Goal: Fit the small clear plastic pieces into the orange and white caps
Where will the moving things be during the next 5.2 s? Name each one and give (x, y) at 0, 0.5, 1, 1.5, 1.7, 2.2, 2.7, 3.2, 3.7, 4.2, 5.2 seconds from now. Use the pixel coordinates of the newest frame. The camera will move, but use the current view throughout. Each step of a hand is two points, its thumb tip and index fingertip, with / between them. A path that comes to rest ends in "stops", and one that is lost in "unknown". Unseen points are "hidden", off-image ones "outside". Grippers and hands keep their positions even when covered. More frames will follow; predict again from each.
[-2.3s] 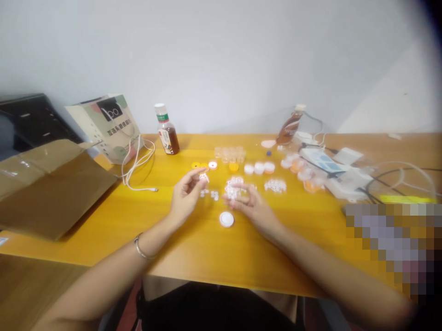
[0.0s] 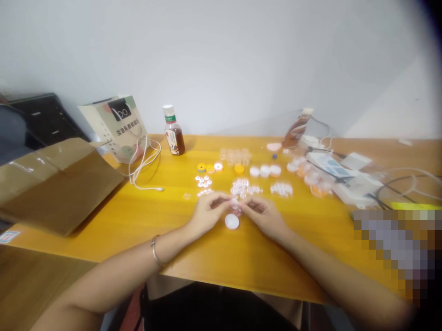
small whitish plastic insert: (233, 200) (232, 198) hidden hidden hidden (231, 207) (231, 207) (231, 208) (230, 204) (228, 192) hidden
small clear plastic piece: (235, 208) (237, 202) (252, 189) (249, 193) (248, 194) (245, 196) (249, 193) (243, 195) (240, 200) (234, 206) (234, 210)
left hand: (234, 202)/(234, 199) (231, 199)/(233, 193) (228, 205)/(238, 198) (232, 206)/(238, 204) (235, 203)/(239, 203) (227, 188)/(229, 185) (227, 194)/(229, 192) (234, 210)/(234, 208) (227, 203)/(231, 205) (223, 194)/(227, 191) (229, 208)/(236, 203)
right hand: (238, 204)/(237, 211) (240, 202)/(240, 202) (252, 189)/(257, 189) (248, 191)/(252, 190) (246, 191)/(250, 191) (245, 195)/(247, 194) (248, 190)/(252, 190) (242, 197)/(242, 189) (239, 199)/(242, 198) (239, 203)/(241, 200) (235, 208)/(236, 207)

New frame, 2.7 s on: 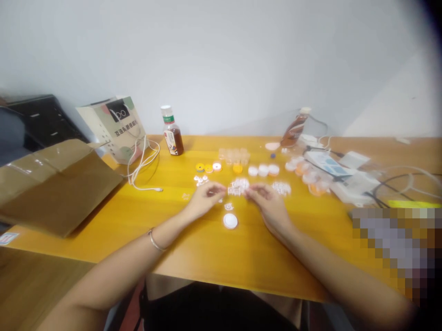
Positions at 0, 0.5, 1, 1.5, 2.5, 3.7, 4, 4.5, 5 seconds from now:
small whitish plastic insert: (229, 206) (230, 208) (228, 204) (226, 191) hidden (231, 205) (230, 200) (229, 200) (231, 210)
small clear plastic piece: (247, 192) (241, 195) (238, 200) (233, 205) (232, 210) (233, 211) (231, 207) (230, 204) (231, 213)
left hand: (226, 194)/(227, 191) (232, 209)/(233, 208) (225, 202)/(230, 204) (221, 194)/(225, 191) (227, 207)/(235, 203) (227, 207)/(240, 199) (229, 202)/(233, 195) (229, 200)/(229, 196) (230, 211)/(235, 209)
right hand: (246, 190)/(250, 189) (240, 196)/(240, 188) (237, 199)/(240, 197) (237, 202)/(239, 200) (233, 208)/(235, 207) (233, 207)/(235, 211) (232, 207)/(234, 212) (232, 215)/(234, 209) (232, 222)/(234, 215)

